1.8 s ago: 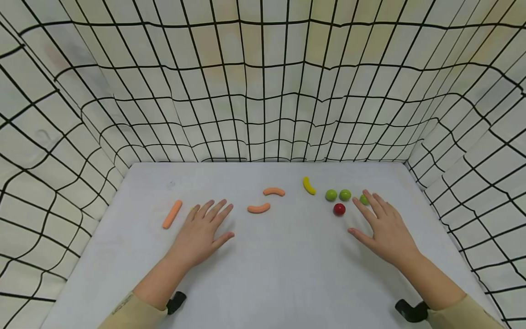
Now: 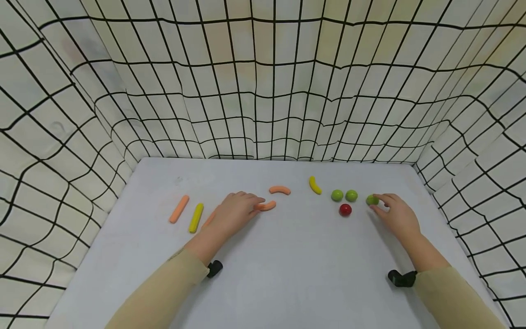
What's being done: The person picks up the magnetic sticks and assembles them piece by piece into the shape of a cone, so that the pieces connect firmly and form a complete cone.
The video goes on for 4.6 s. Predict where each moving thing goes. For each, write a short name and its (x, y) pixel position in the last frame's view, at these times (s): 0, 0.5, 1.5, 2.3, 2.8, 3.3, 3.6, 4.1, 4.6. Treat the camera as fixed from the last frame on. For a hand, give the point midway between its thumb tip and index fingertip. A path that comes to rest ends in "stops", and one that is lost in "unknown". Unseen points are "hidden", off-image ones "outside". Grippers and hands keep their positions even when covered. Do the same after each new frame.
pink curved magnetic stick: (265, 207) (267, 207) (269, 207) (266, 205) (266, 208) (264, 217) (262, 224) stops
green magnetic ball: (372, 200) (373, 201) (372, 201) (374, 200) (374, 197) (353, 196) (330, 205) (309, 220) (302, 219)
left hand: (252, 206) (261, 206) (260, 207) (261, 201) (260, 205) (259, 211) (258, 219) stops
right hand: (361, 202) (359, 198) (360, 200) (362, 201) (363, 197) (342, 198) (318, 207) (297, 220) (290, 220)

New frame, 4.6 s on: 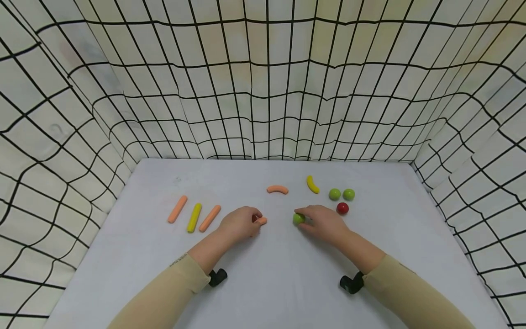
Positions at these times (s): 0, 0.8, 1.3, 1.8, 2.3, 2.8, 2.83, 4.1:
green magnetic ball: (298, 218) (283, 220) (278, 222) stops
right hand: (287, 219) (273, 221) (267, 223) (266, 222) (267, 222) (267, 220) (267, 220) (270, 187)

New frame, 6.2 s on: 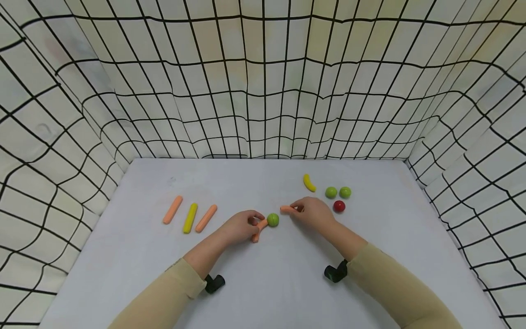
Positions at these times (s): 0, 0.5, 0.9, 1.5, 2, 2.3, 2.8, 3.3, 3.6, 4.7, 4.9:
pink curved magnetic stick: (259, 228) (259, 229) (258, 229) (259, 228) (258, 232) (257, 233) (258, 234) (256, 242) (257, 246) (265, 253) (264, 253)
pink curved magnetic stick: (290, 210) (292, 216) (290, 217) (288, 216) (290, 217) (290, 218) (290, 218) (283, 218) (277, 217) (272, 216) (271, 217)
green magnetic ball: (273, 220) (273, 220) (273, 220) (273, 220) (273, 220) (273, 219) (273, 220) (266, 224) (263, 227) (264, 233) (263, 233)
left hand: (251, 225) (251, 224) (251, 224) (251, 223) (261, 216) (264, 215) (265, 217) (259, 221) (256, 225) (255, 224) (257, 217)
right hand: (278, 210) (282, 217) (279, 217) (278, 217) (284, 220) (284, 221) (284, 221) (277, 220) (273, 217) (269, 211) (277, 202)

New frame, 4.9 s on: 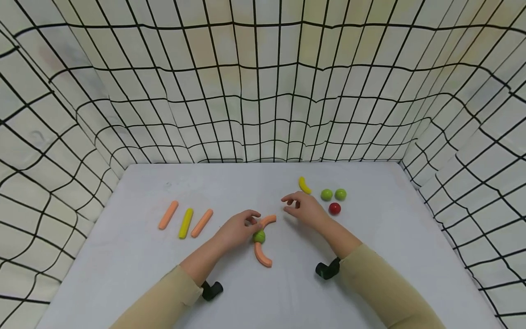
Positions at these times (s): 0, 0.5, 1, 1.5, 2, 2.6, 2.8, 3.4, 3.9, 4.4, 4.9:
green magnetic ball: (326, 195) (326, 195) (326, 195) (325, 195) (324, 194) (317, 194) (314, 197) (299, 212) (287, 216) (282, 218) (280, 218)
right hand: (273, 205) (305, 193) (320, 192) (314, 194) (313, 194) (306, 194) (302, 199) (286, 213) (275, 217) (269, 218) (269, 217)

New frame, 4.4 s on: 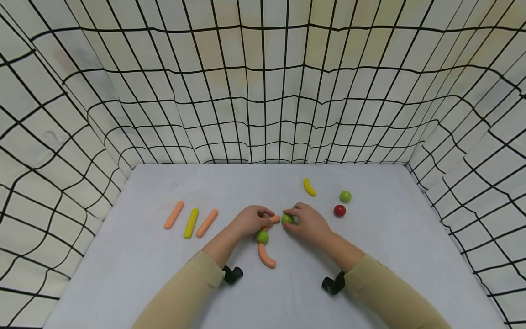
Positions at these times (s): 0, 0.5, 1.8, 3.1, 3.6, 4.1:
pink curved magnetic stick: (265, 258) (265, 258) (274, 264) (279, 267) stops
pink curved magnetic stick: (271, 221) (271, 221) (267, 226) (263, 234) stops
green magnetic ball: (262, 238) (262, 238) (265, 245) (266, 251) stops
green magnetic ball: (287, 219) (285, 219) (279, 218) (275, 221) stops
right hand: (273, 219) (274, 218) (271, 217) (293, 189) stops

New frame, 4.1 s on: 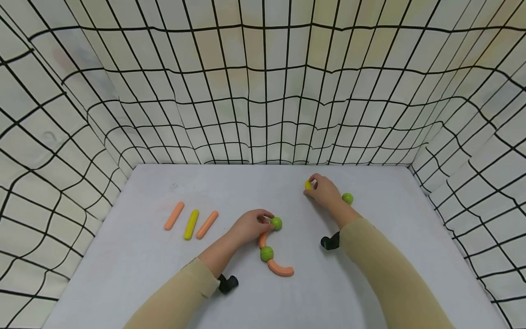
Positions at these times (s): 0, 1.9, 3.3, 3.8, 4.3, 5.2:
yellow curved magnetic stick: (309, 186) (300, 213) (293, 221) stops
right hand: (297, 187) (288, 208) (280, 217) (280, 221) stops

